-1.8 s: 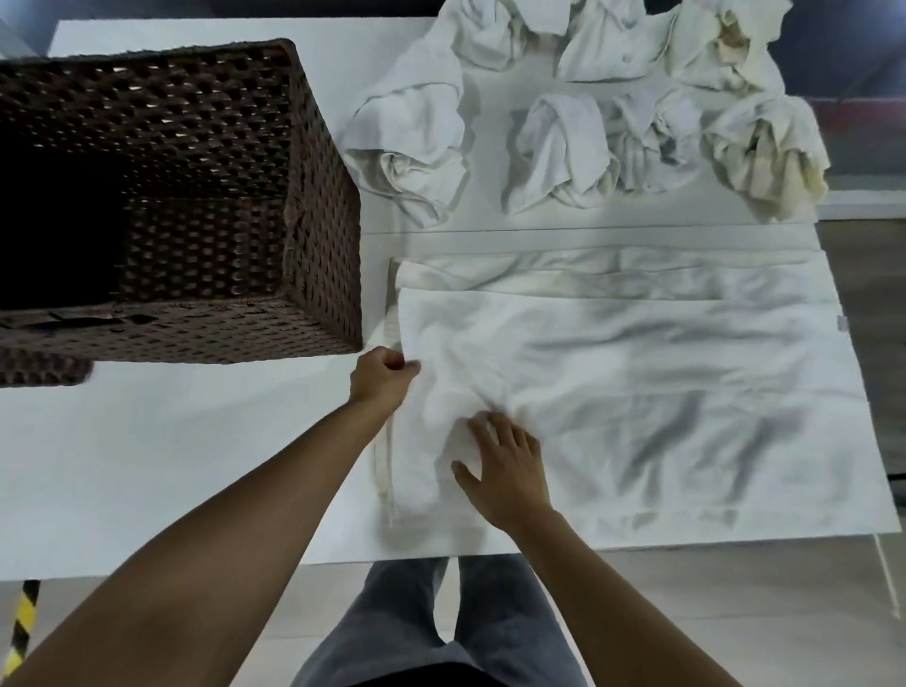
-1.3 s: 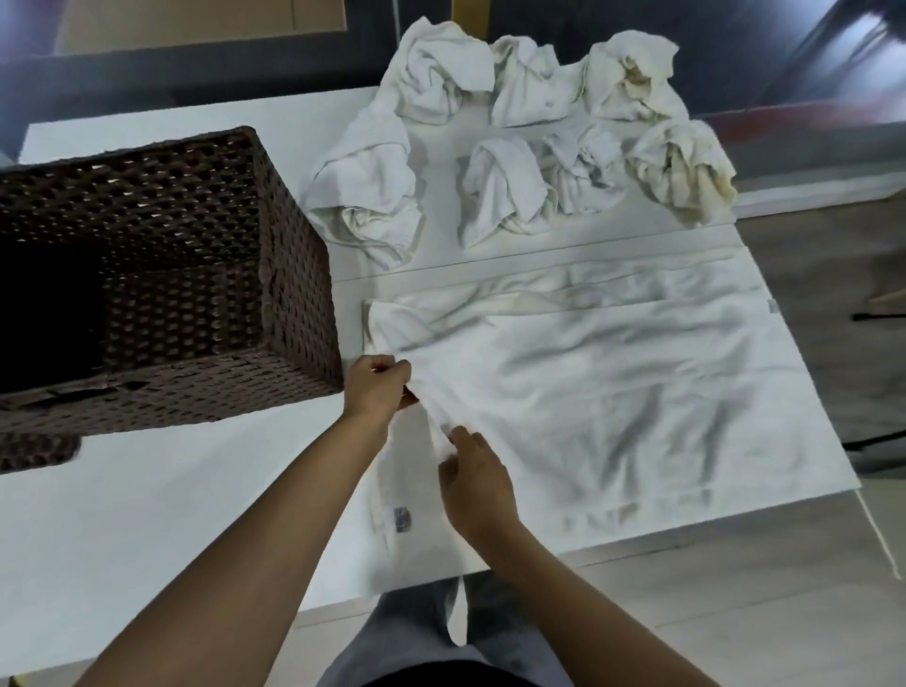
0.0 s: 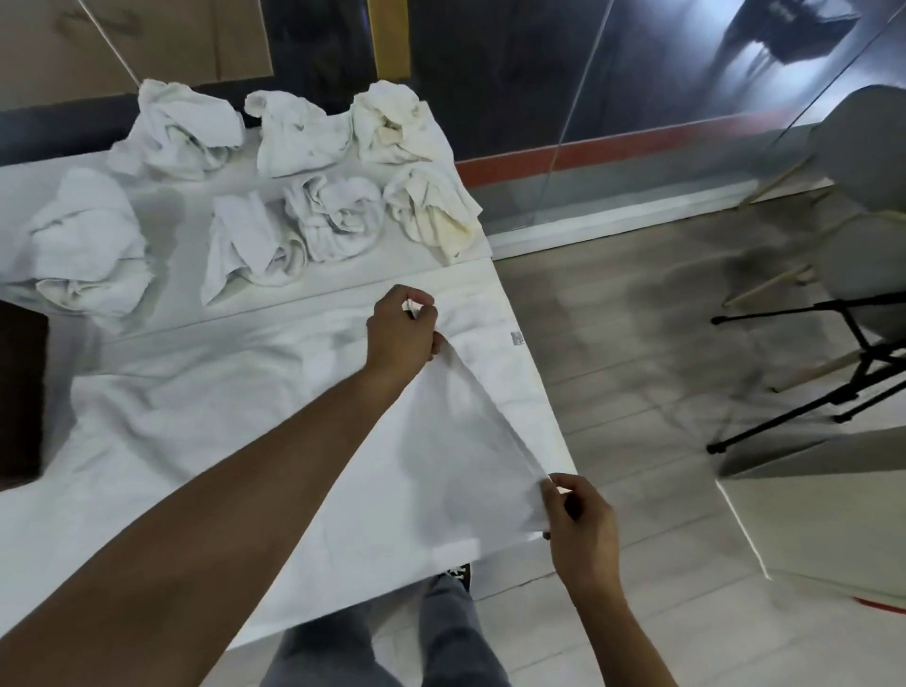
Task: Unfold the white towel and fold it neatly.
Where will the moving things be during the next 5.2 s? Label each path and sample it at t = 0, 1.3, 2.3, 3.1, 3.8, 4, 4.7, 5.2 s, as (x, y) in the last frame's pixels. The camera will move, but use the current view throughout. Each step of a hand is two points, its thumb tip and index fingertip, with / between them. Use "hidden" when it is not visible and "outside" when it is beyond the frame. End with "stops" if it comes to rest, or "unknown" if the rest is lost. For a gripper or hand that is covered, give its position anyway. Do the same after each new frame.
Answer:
white towel: (432, 460) (439, 442) (425, 396) (418, 379) (449, 362) (459, 357) (485, 367) (475, 338)
left hand: (423, 318)/(430, 310) (359, 529)/(359, 537) (290, 447)/(309, 434) (315, 373)/(308, 385) (371, 368)/(366, 371) (400, 334)/(389, 346) (456, 391)/(444, 396) (463, 366)/(449, 363)
right hand: (548, 485)/(543, 487) (463, 510)/(437, 552) (553, 362)/(552, 363) (459, 375)/(458, 344) (368, 424)/(397, 378) (422, 379)/(417, 373) (535, 380)/(540, 392) (530, 377)/(548, 351)

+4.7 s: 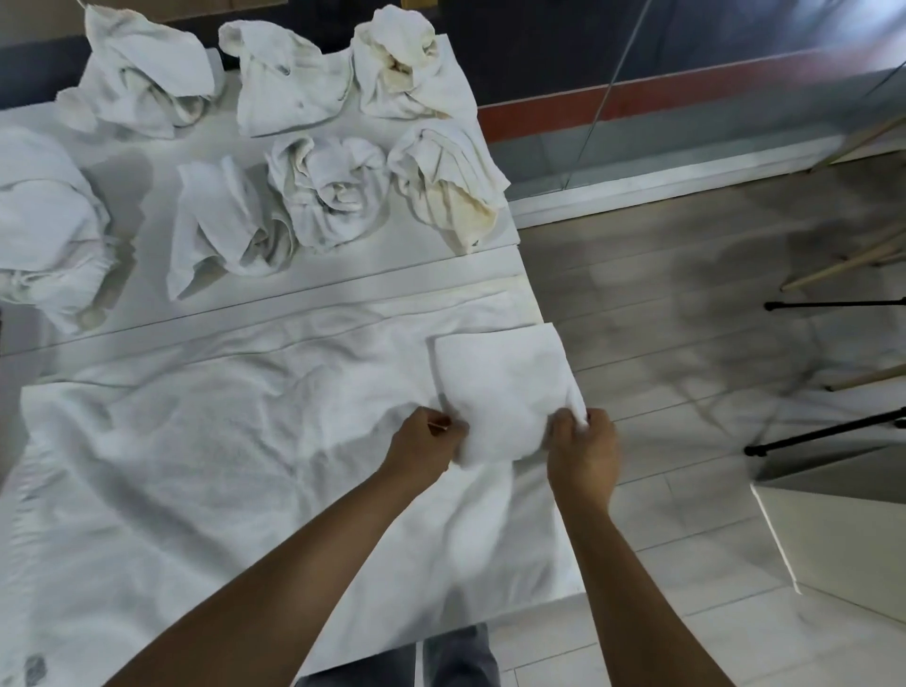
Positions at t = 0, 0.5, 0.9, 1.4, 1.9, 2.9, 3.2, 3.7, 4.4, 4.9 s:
white towel: (504, 392) (492, 372) (442, 434) (98, 662) outside outside outside outside outside outside
left hand: (467, 423)/(453, 427) (476, 406)/(458, 401) (409, 477)/(408, 456) outside outside outside outside outside outside outside
right hand: (566, 412)/(570, 424) (562, 422)/(587, 390) (488, 440)/(488, 341) (174, 587)/(134, 571) outside outside outside outside outside outside

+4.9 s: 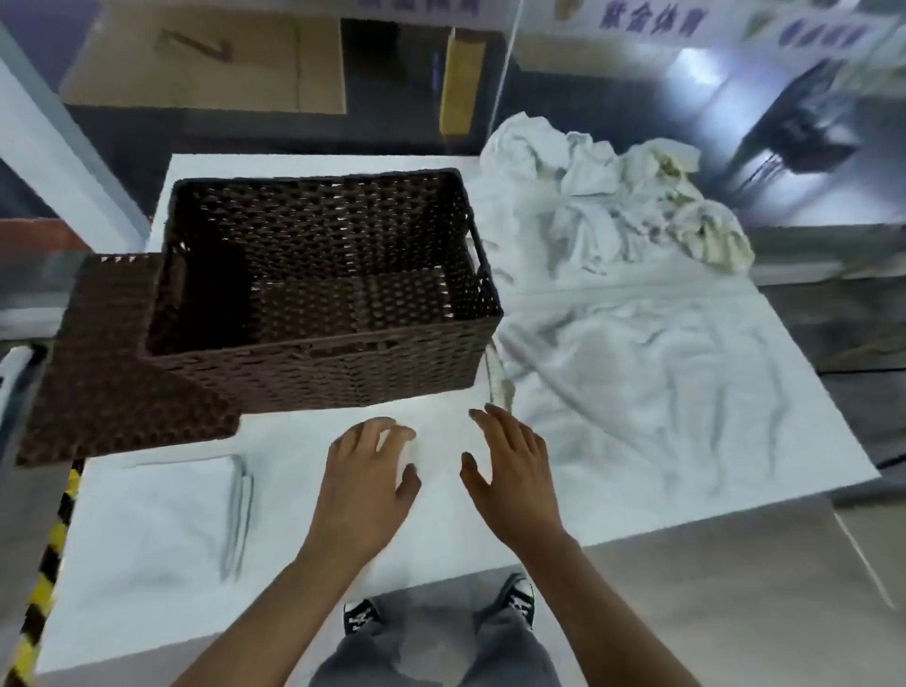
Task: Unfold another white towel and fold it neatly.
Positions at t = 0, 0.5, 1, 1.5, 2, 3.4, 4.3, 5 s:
white towel: (658, 404) (658, 404) (658, 404) (631, 416) (644, 413) (640, 423) (637, 433) (621, 416)
left hand: (410, 468)/(410, 435) (550, 486)/(543, 461) (540, 431)/(520, 413) (533, 403)/(532, 409) (557, 391)/(556, 391) (771, 261)/(764, 275) (817, 266)/(807, 275) (727, 444)/(712, 425)
right hand: (468, 457)/(476, 414) (605, 499)/(597, 466) (584, 496)/(583, 448) (568, 474)/(576, 445) (631, 447)/(614, 435) (889, 422)/(891, 425) (858, 420)/(858, 424) (845, 451)/(844, 451)

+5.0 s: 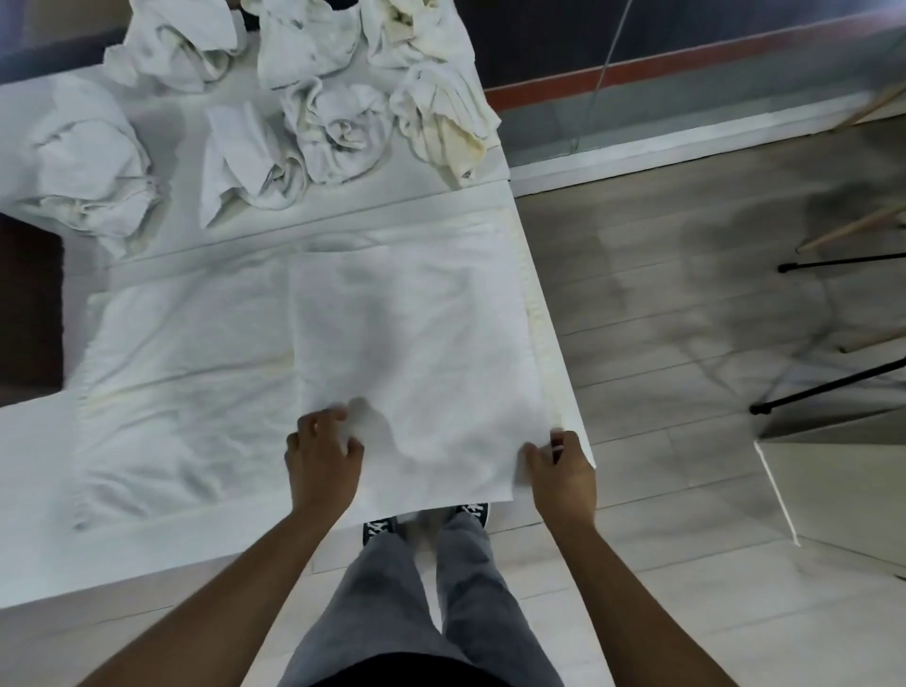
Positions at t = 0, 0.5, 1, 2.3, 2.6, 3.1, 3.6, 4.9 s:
white towel: (413, 371) (419, 379) (406, 392) (408, 317) (405, 318) (398, 311) (416, 288) (470, 289)
left hand: (351, 446)/(343, 420) (319, 482)/(310, 502) (289, 498)/(275, 476) (273, 277)/(284, 303) (288, 273)/(294, 293) (307, 311)/(300, 314) (343, 275)/(343, 283) (445, 310)/(435, 307)
right hand: (530, 444)/(545, 439) (522, 461)/(539, 467) (539, 479)/(564, 465) (514, 257)/(525, 280) (500, 248)/(508, 263) (402, 324)/(398, 301) (321, 379)/(362, 305) (496, 333)/(501, 314)

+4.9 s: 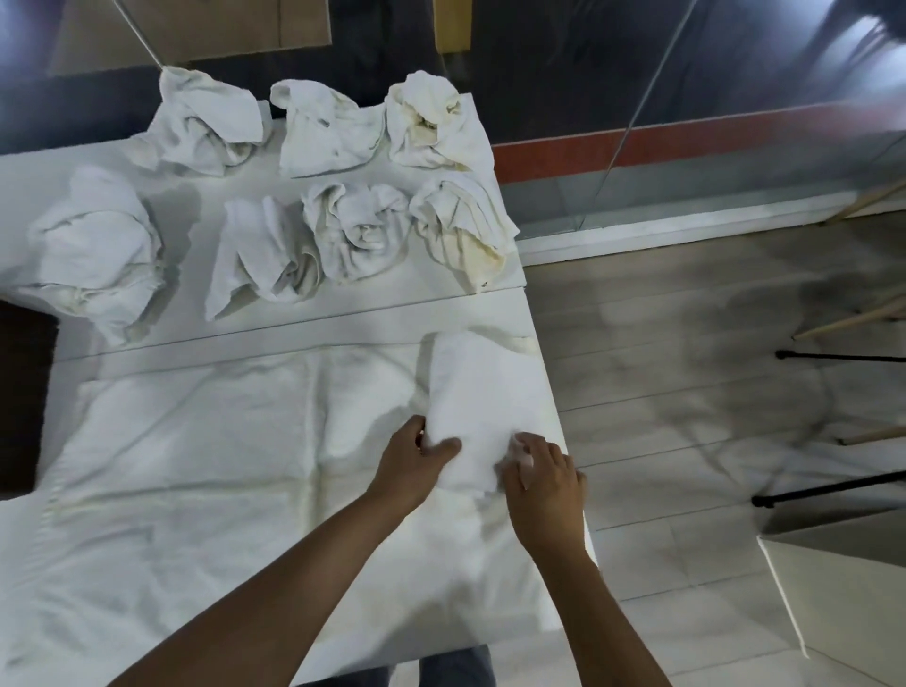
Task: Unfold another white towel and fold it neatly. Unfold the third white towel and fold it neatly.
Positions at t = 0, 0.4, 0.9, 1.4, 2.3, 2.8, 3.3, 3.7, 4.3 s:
white towel: (484, 411) (354, 468) outside outside outside outside outside outside outside
left hand: (459, 441)/(447, 434) (367, 464)/(363, 441) (76, 637)/(57, 593) outside outside outside outside outside outside
right hand: (511, 463)/(516, 441) (447, 438)/(464, 345) (216, 547)/(205, 509) outside outside outside outside outside outside

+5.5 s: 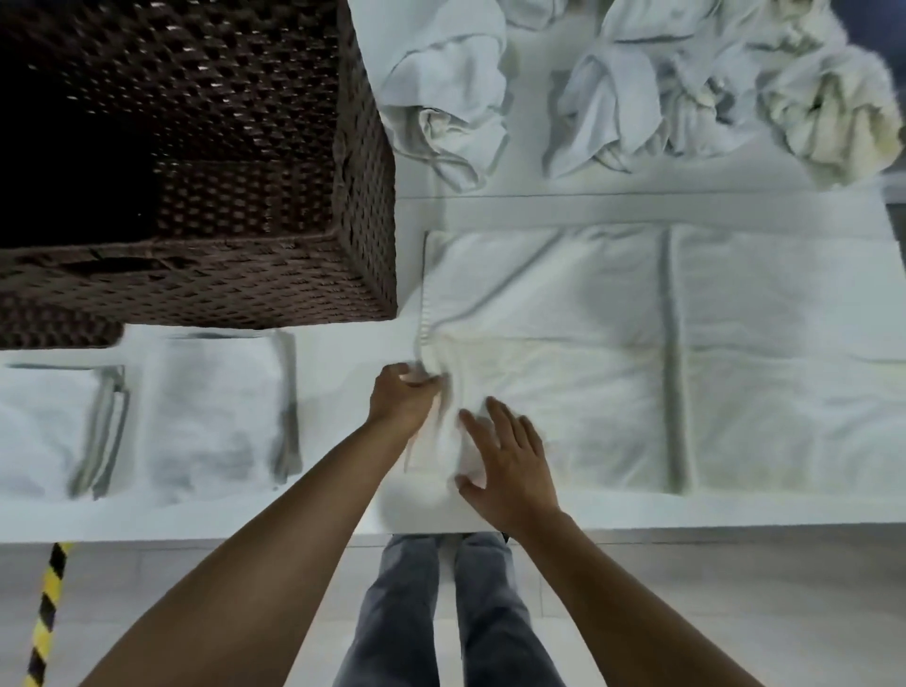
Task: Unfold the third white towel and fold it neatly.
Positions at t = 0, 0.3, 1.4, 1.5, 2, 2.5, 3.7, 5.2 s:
cream-white towel: (665, 357) (698, 362) outside (871, 416) outside outside outside outside
left hand: (443, 378)/(420, 371) (452, 368)/(449, 370) (469, 228)/(474, 263) (453, 219)/(459, 250) (496, 185)/(499, 213) (850, 176)/(830, 188) (671, 453)/(654, 407) (681, 257)/(672, 273)
right hand: (454, 477)/(466, 410) (429, 476)/(483, 402) (627, 428)/(615, 410) (589, 439)/(565, 416) (664, 432)/(660, 440) outside (899, 459)/outside outside

